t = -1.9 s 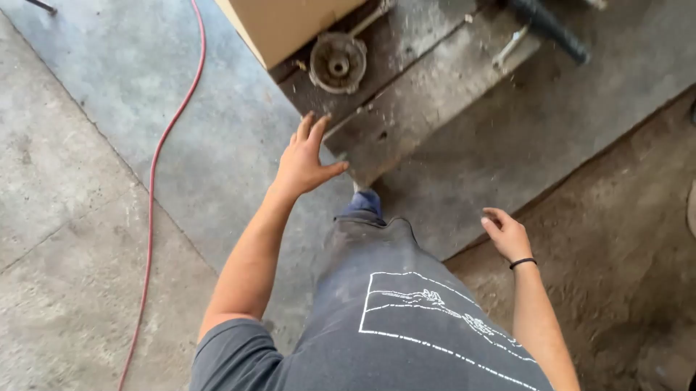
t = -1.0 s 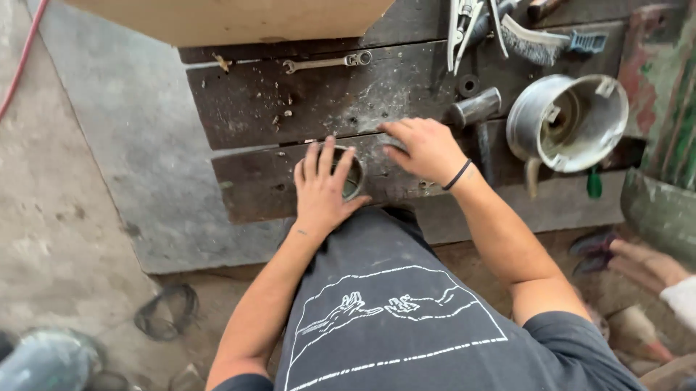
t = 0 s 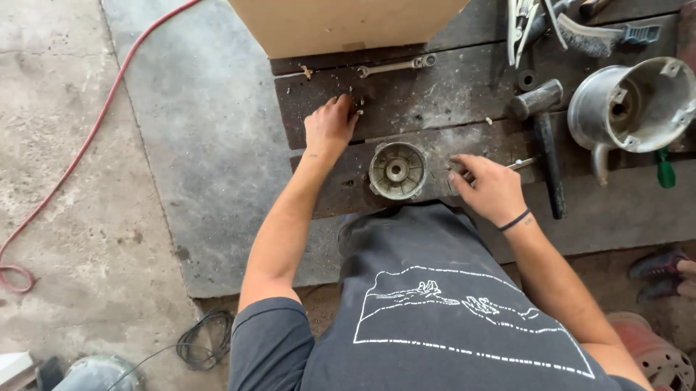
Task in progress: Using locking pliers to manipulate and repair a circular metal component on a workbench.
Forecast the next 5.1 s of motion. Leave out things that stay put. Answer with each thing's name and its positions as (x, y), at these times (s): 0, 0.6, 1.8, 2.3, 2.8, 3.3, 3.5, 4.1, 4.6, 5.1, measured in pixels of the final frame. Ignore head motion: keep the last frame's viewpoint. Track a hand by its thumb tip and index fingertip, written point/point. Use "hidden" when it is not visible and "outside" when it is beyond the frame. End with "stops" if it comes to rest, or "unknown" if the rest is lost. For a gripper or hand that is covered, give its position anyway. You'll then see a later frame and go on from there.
round metal motor end cover: (397, 171) (397, 171) (397, 171) (397, 171) (397, 171) (397, 171) (397, 171) (403, 161) (422, 153) (418, 159)
left hand: (355, 118)/(345, 112) (354, 114)/(351, 107) (362, 76)/(366, 89) (424, 143)/(427, 140) (378, 137)/(385, 139) (375, 77)/(383, 59) (390, 141)/(378, 126) (382, 146)/(378, 136) (405, 178)/(407, 168) (405, 186)/(405, 178)
right hand: (453, 177)/(452, 160) (457, 182)/(455, 165) (454, 186)/(448, 170) (432, 165)/(427, 137) (406, 167)/(395, 146) (444, 158)/(442, 139) (437, 157)/(433, 147) (434, 140)/(435, 141) (453, 175)/(454, 162) (450, 178)/(453, 172)

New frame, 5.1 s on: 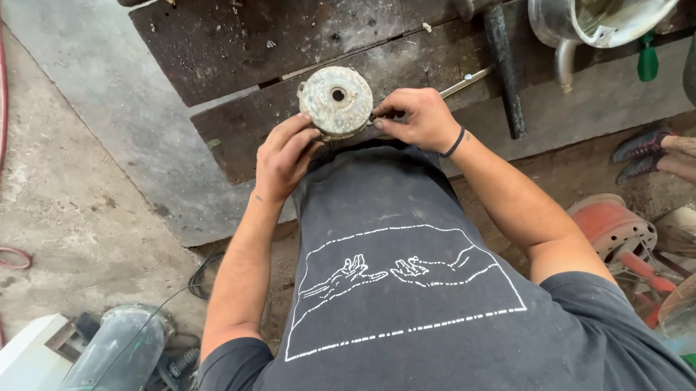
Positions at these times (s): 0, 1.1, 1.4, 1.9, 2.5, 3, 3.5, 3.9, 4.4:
round metal motor end cover: (336, 101) (336, 103) (332, 100) (332, 114) (318, 116) stops
locking pliers: outside outside outside outside (400, 153) (397, 180) (405, 185) (383, 203) (324, 239)
left hand: (321, 141)/(317, 131) (343, 140)/(346, 81) (357, 128)/(330, 76) (347, 129)/(320, 84) (379, 121)/(383, 117) (379, 151)/(375, 134) (386, 166)/(376, 140) (379, 174)/(366, 155) (318, 216)/(310, 205)
right hand: (377, 120)/(378, 113) (457, 87)/(459, 78) outside outside (395, 185)/(396, 174) (412, 204)/(400, 185) (410, 212)/(409, 195) (380, 221)/(378, 191) (339, 218)/(333, 208)

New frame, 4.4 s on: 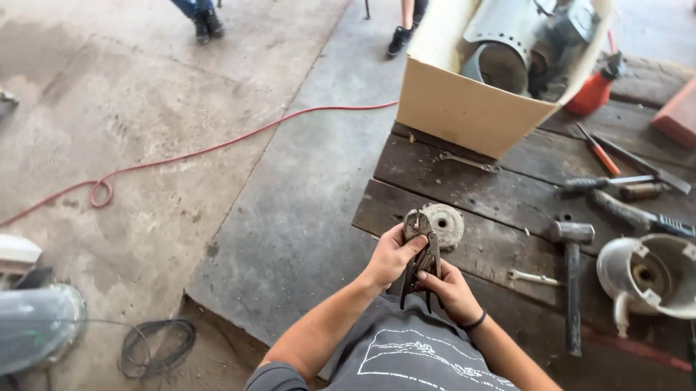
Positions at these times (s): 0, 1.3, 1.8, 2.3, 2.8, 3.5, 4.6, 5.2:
locking pliers: (421, 252) (425, 253) (418, 252) (400, 242) (402, 235) (404, 237) (468, 268) (470, 260)
left hand: (427, 238)/(426, 231) (420, 264)/(417, 266) (419, 257)/(414, 261) (397, 253)/(393, 262) (396, 249)/(393, 259) (400, 246)/(391, 259) (467, 293)/(467, 301) (472, 279)/(477, 286)
right hand: (418, 274)/(415, 268) (412, 304)/(404, 288) (401, 303)/(396, 280) (379, 296)/(382, 267) (384, 288)/(388, 269) (384, 284)/(379, 259) (474, 318)/(462, 322) (509, 322)/(479, 310)

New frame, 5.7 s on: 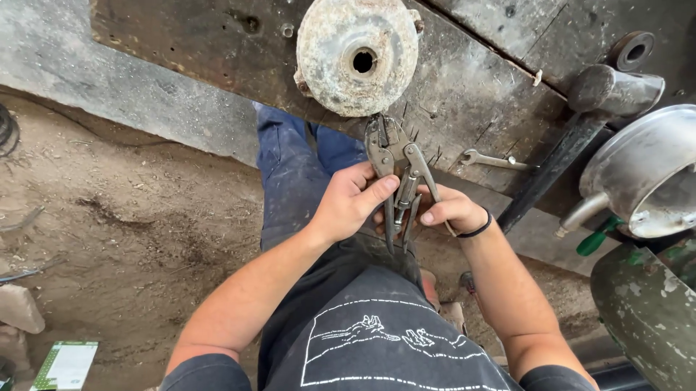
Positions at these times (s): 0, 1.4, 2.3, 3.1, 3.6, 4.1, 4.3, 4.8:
round metal motor end cover: (358, 54) (383, 49) stops
locking pliers: (399, 174) (400, 164) (370, 175) (346, 180) (297, 171) (332, 198) (336, 205) (318, 178)
left hand: (396, 176)/(400, 184) (446, 71)/(445, 30) (442, 69)/(448, 28) (308, 147)/(320, 96) (306, 171)/(309, 168) (341, 192)/(356, 178) (351, 204)/(365, 187) (329, 153)/(338, 152)
right hand: (421, 228)/(386, 205) (412, 192)/(393, 217) (369, 199)/(339, 210) (329, 222)/(319, 171) (272, 190)/(293, 184) (294, 233)/(317, 222) (299, 238)/(313, 224) (313, 227)/(298, 201)

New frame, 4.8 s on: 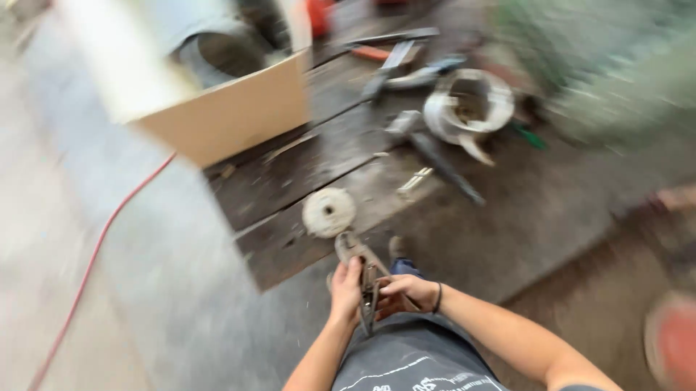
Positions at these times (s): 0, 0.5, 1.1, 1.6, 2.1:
locking pliers: (363, 274) (378, 260) (378, 246) (380, 249) (383, 254)
left hand: (356, 260)/(362, 258) (369, 255)/(376, 253) (364, 243)/(372, 241) (364, 243)/(376, 244) (368, 248)/(381, 255)
right hand: (382, 293)/(368, 292) (407, 276)/(387, 278) (416, 257)/(394, 267) (419, 265)/(397, 273) (408, 264)/(392, 283)

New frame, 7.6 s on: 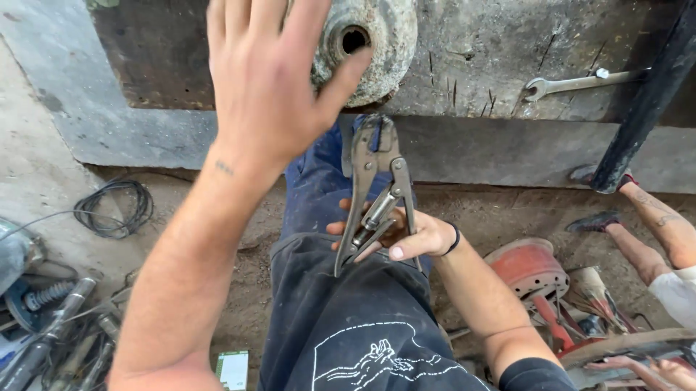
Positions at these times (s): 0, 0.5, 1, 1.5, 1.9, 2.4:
round metal motor end cover: (357, 43) (352, 26) stops
locking pliers: (375, 185) (388, 174) (416, 163) (436, 125) (430, 150) (473, 197)
left hand: (369, 40)/outside (385, 156)/(391, 151) (410, 142)/(415, 138) (422, 106)/(431, 97) (423, 122)/(417, 143) (486, 164)/(481, 169)
right hand: (393, 256)/(346, 205) (417, 242)/(373, 198) (455, 222)/(410, 188) (465, 162)/(421, 146) (442, 195)/(395, 166) (461, 235)/(453, 200)

